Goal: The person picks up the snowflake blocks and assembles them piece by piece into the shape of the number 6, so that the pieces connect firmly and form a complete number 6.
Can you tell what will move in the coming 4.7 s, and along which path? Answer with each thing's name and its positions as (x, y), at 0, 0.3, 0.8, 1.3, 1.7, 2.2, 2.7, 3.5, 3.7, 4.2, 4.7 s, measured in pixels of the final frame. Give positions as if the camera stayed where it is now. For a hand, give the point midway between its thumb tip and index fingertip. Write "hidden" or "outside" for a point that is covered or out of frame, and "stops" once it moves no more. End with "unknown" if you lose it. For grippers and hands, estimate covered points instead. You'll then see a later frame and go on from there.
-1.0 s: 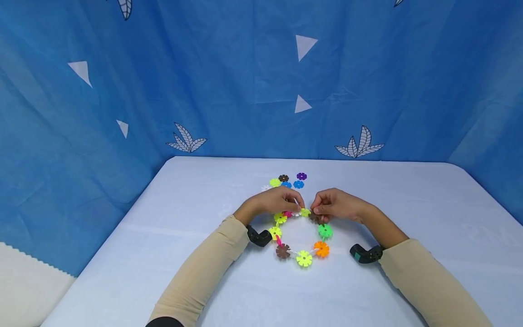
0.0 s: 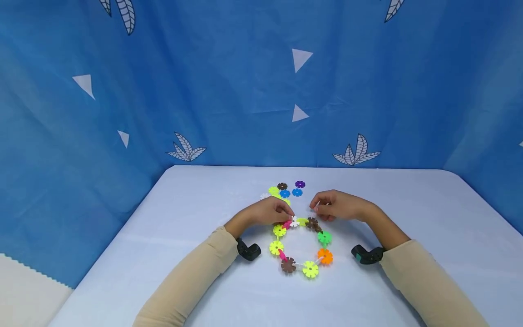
blue snowflake block: (297, 193) (297, 193) (301, 195) (309, 205) (302, 215) (299, 216) (296, 217) stops
right hand: (313, 212) (306, 198) (301, 199) (312, 204) (305, 215) (301, 217) (297, 218) (297, 220) (296, 220) (306, 187) (303, 190)

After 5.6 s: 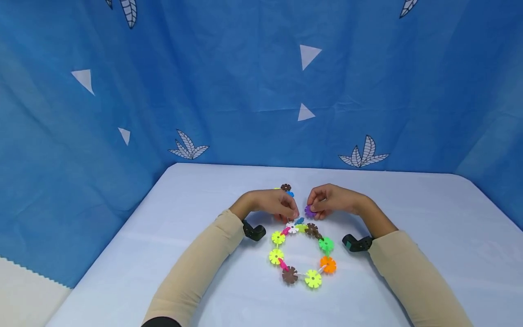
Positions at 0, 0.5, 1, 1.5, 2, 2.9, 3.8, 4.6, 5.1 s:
purple snowflake block: (311, 212) (306, 218) (306, 218) (305, 220) (305, 220) (299, 220) (299, 220) (297, 221) (295, 222)
neon yellow snowflake block: (291, 205) (291, 205) (291, 205) (291, 205) (291, 205) (295, 208) (307, 213) (302, 214) (300, 214)
right hand: (310, 210) (307, 217) (305, 218) (303, 218) (301, 212) (296, 209) (309, 214) (304, 217) (302, 217)

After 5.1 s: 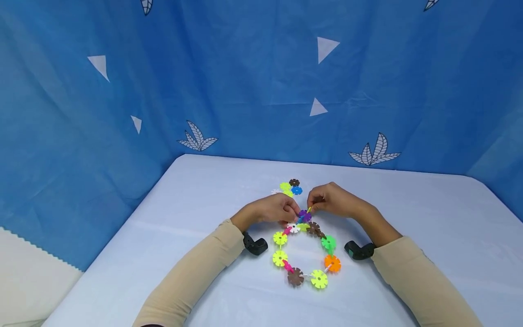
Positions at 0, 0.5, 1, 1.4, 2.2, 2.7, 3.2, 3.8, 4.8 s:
blue snowflake block: (297, 190) (297, 190) (297, 190) (301, 191) (311, 202) stops
right hand: (310, 212) (311, 211) (298, 190) (301, 194) (313, 200) (314, 203) (311, 203) (309, 200) (300, 189)

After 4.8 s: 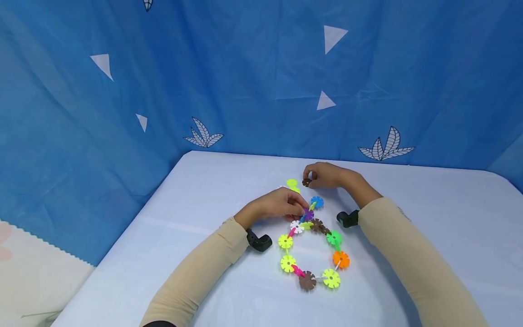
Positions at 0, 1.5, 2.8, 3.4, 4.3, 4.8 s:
blue snowflake block: (302, 220) (300, 221) (297, 226) (297, 229) (293, 232) (294, 232)
purple snowflake block: (307, 215) (304, 216) (300, 219) (300, 221) stops
neon yellow snowflake block: (312, 207) (308, 207) (304, 211) (303, 212) (300, 215) (300, 215)
blue snowflake block: (317, 202) (312, 201) (307, 205) (307, 207) (302, 209) (302, 209)
brown snowflake block: (307, 182) (324, 198) (315, 203) (313, 204) stops
right hand: (307, 185) (328, 201) (320, 207) (316, 207) (304, 190) (301, 194)

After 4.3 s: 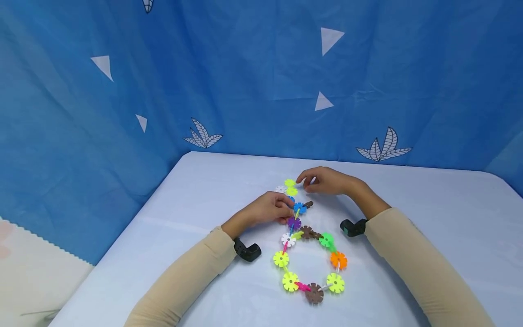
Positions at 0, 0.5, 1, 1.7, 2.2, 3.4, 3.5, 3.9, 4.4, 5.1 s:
neon yellow snowflake block: (292, 192) (298, 192) (306, 196) (323, 201) (318, 201) (316, 204) (315, 204) (315, 204) (312, 207) (310, 206)
right hand: (302, 190) (299, 194) (305, 196) (325, 200) (320, 200) (319, 203) (318, 203) (317, 204) (308, 190) (293, 197)

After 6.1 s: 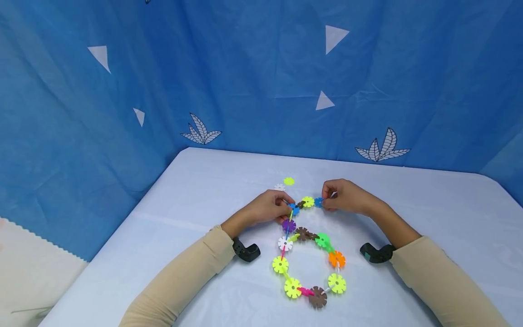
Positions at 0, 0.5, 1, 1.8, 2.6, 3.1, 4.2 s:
blue snowflake block: (294, 210) (294, 210) (293, 211) (292, 213) (290, 213) (290, 212) (284, 213)
neon yellow snowflake block: (308, 202) (306, 202) (305, 203) (304, 203) (302, 203) (302, 203) (298, 205)
blue snowflake block: (319, 202) (318, 204) (316, 203) (313, 203) (310, 204) (310, 204) (308, 207)
neon yellow snowflake block: (288, 181) (288, 181) (288, 181) (288, 181) (288, 181) (288, 181) (301, 186)
right hand: (325, 205) (324, 207) (320, 206) (318, 207) (315, 207) (314, 208) (300, 189)

